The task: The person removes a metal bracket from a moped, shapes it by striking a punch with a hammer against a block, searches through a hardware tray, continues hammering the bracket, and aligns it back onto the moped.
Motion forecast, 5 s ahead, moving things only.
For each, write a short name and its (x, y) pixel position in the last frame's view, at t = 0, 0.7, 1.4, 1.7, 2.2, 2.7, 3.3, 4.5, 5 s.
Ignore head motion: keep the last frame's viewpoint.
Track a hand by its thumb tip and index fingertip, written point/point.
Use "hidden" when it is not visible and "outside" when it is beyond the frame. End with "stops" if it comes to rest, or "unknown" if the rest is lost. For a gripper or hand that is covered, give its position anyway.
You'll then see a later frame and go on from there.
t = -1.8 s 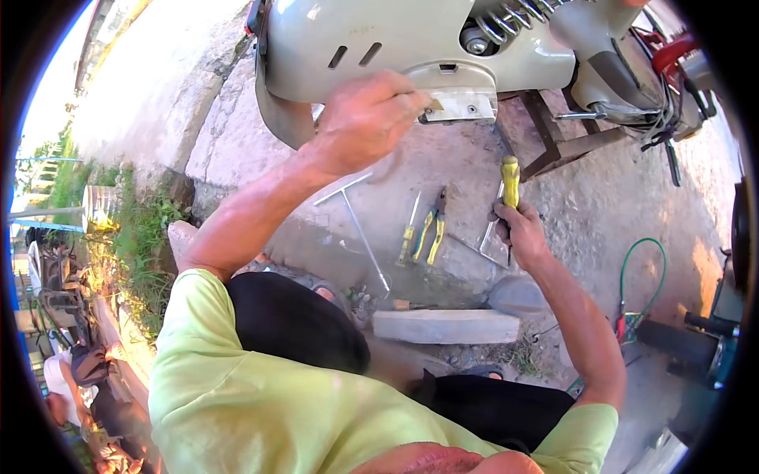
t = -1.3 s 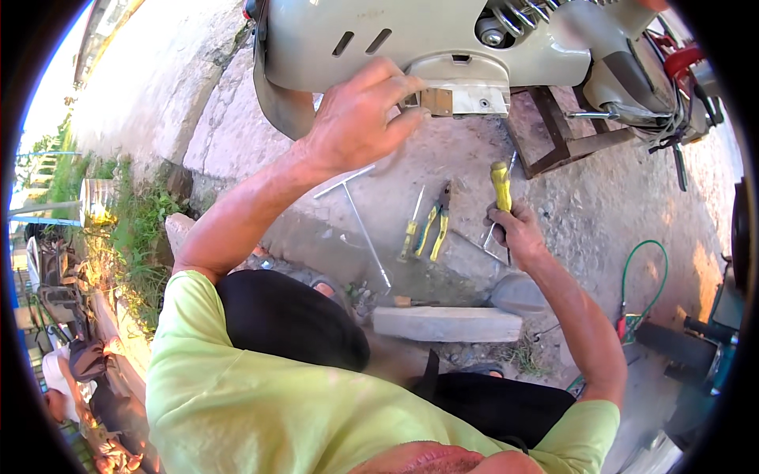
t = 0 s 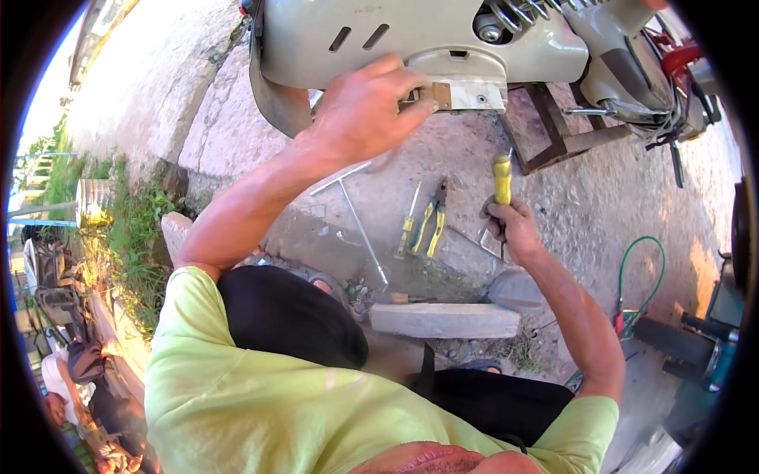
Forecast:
small rusty metal bracket: (435, 95) (435, 96) (434, 94) (432, 94) (434, 95) (416, 87) (421, 207) (480, 211) (564, 293)
large yellow-handled screwdriver: (503, 192) (482, 103) (481, 95) (487, 97) (440, 190) (294, 373) (454, 269) (504, 208) (585, 299)
left hand: (421, 103)/(421, 82) (418, 113)/(417, 88) (414, 105)/(415, 85) (406, 95)/(412, 80) (411, 111)/(416, 82) (396, 108)/(402, 82) (409, 199)/(406, 207) (385, 211)/(389, 200) (407, 295)/(415, 288)
right hand: (489, 207)/(486, 207) (458, 114)/(464, 104) (460, 112)/(466, 104) (462, 114)/(468, 106) (430, 221)/(429, 200) (349, 435)/(348, 378) (444, 303)/(444, 288) (483, 216)/(487, 222) (566, 302)/(562, 302)

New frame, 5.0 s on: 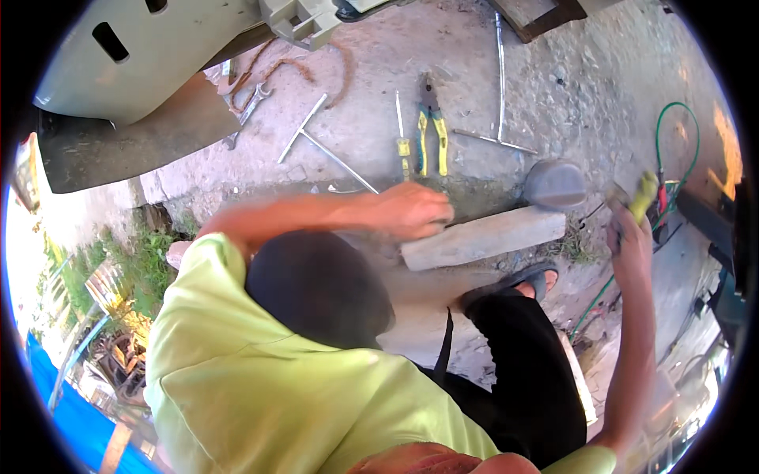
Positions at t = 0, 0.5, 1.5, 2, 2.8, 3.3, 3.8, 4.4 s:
small rusty metal bracket: (617, 196) (583, 260) (559, 257) (558, 252) (536, 239) (485, 245) (437, 217) (430, 206)
large yellow-handled screwdriver: (640, 204) (601, 270) (578, 261) (576, 256) (560, 242) (517, 240) (493, 249) (494, 275)
pale wooden block: (484, 237) (484, 237) (498, 236) (488, 262) (481, 259) stops
yellow-handled pliers: (432, 122) (432, 122) (432, 122) (432, 122) (384, 92) stops
left hand: (437, 230)/(443, 217) (448, 201)/(455, 194) (436, 265)/(470, 240) (441, 263)/(470, 247) (379, 139)/(383, 122) (471, 222)/(488, 195) (435, 201)/(441, 172) (430, 191)/(435, 168)
right hand: (620, 208)/(614, 205) (583, 267)/(580, 267) (557, 240)/(558, 241) (556, 236)/(559, 239) (538, 221)/(543, 225) (492, 212)/(500, 215) (492, 243)/(502, 234) (509, 272)/(506, 238)

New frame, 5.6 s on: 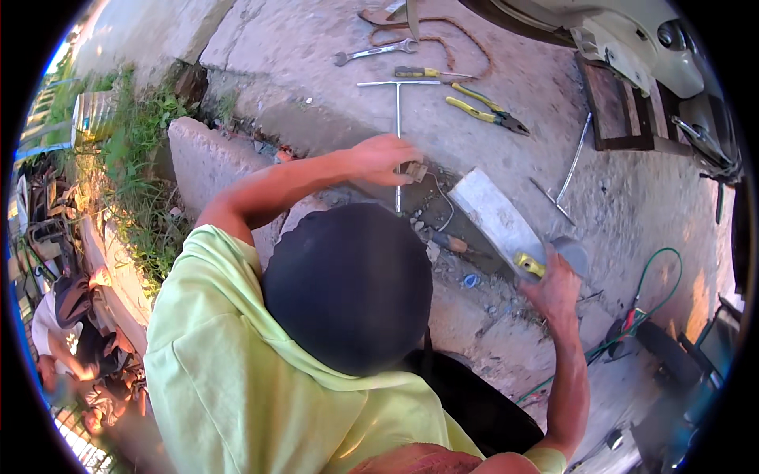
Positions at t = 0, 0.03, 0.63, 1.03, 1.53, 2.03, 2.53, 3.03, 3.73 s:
small rusty metal bracket: (414, 171) (413, 170) (426, 143) (478, 180) (503, 175) stops
large yellow-handled screwdriver: (533, 267) (532, 264) (504, 194) (502, 256) (519, 268) stops
pale wooden block: (504, 225) (504, 224) (482, 172) (492, 186) (499, 178) stops
wooden-handled punch: (455, 244) (455, 244) (455, 244) (455, 244) (458, 243) (489, 233) (548, 192) (537, 183) (531, 180)
left hand: (409, 179)/(419, 162) (408, 178)/(418, 160) (416, 152)/(426, 129) (465, 185)/(482, 166) (468, 187)/(491, 159) (471, 186)/(497, 155) (474, 180)/(504, 153) stops
right hand: (528, 281)/(547, 247) (527, 278)/(547, 244) (505, 209)/(516, 184) (505, 269)/(514, 257) (458, 259)/(468, 234) (477, 231)/(485, 218) (547, 188)/(555, 181) (530, 178)/(540, 171) (521, 175)/(529, 169)

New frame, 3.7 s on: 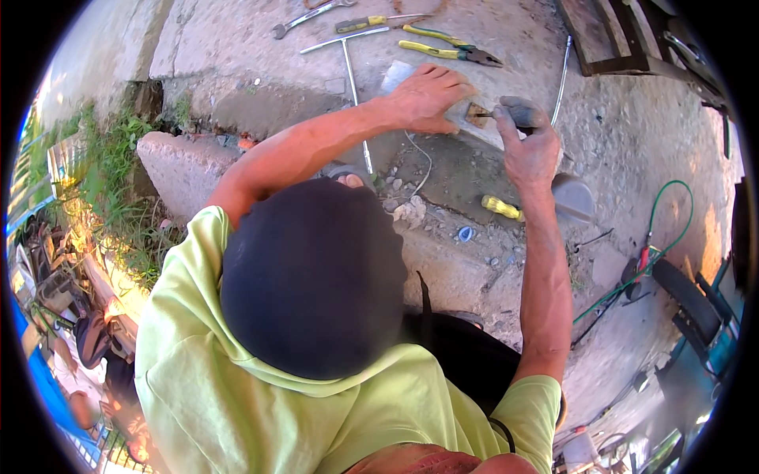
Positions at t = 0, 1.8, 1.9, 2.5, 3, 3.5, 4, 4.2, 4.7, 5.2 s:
wooden-handled punch: (510, 115) (513, 138) (510, 133) (500, 119) (502, 114) (510, 116) (514, 116) (516, 115) (514, 116) (511, 113)
rusty claw hammer: outside outside outside outside (283, 44) (290, 56) (263, 124) stops
left hand: (450, 125)/(475, 91) (446, 104)/(463, 89) (446, 96)/(460, 82) outside (300, 45)/(303, 40) (285, 57)/(299, 41) (275, 122)/(276, 118) (280, 127)/(279, 125) stops
right hand: (499, 111)/(507, 103) (486, 128)/(502, 117) (492, 131)/(507, 121) (482, 119)/(492, 108) (479, 112)/(487, 106) (498, 109)/(501, 109) (499, 107)/(502, 104) (502, 106)/(504, 104) (498, 106)/(502, 104) (492, 108)/(497, 104)

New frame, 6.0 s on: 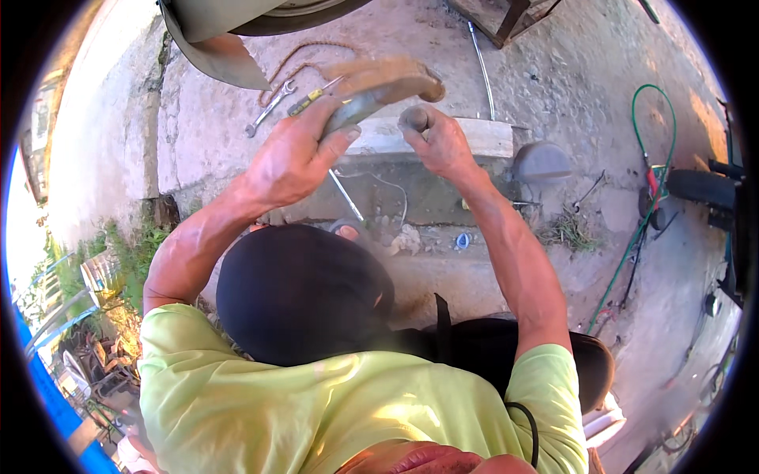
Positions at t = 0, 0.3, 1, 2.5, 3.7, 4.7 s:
wooden-handled punch: (414, 122) (409, 124) (412, 118) (450, 116) (430, 132) (444, 107)
rusty claw hammer: (350, 110) (337, 72) (349, 127) (320, 184) (358, 142) (290, 168)
left hand: (352, 131)/(345, 110) (326, 104)/(316, 90) (347, 149)/(334, 132) (325, 203)/(324, 198) (353, 156)/(351, 147) (282, 179)/(300, 183)
right hand: (406, 131)/(410, 120) (401, 133)/(407, 124) (402, 130)/(411, 124) (432, 114)/(431, 111) (412, 135)/(414, 121) (432, 108)/(434, 103)

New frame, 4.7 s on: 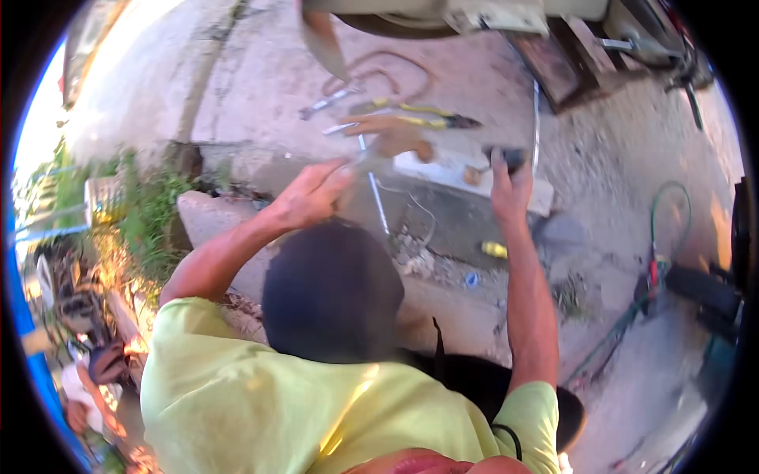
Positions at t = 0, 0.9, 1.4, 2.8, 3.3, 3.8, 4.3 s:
small rusty metal bracket: (472, 177) (472, 177) hidden (443, 193) (440, 172) (467, 177) (472, 180)
wooden-handled punch: (504, 159) (487, 181) (483, 179) (474, 188) (496, 190) (523, 190) (508, 180)
rusty claw hammer: (362, 161) (342, 209) (334, 204) stops
left hand: (350, 168)/(360, 177) (338, 235)/(343, 237) (331, 230)/(334, 231) (438, 193)/(439, 196) (431, 172)/(434, 179) (459, 174)/(461, 183) (465, 189)/(469, 171)
right hand: (495, 156)/(496, 152) (476, 189)/(492, 175) (474, 185)/(488, 182) (458, 190)/(463, 191) (483, 183)/(486, 186) (529, 169)/(528, 172) (518, 159)/(514, 166)

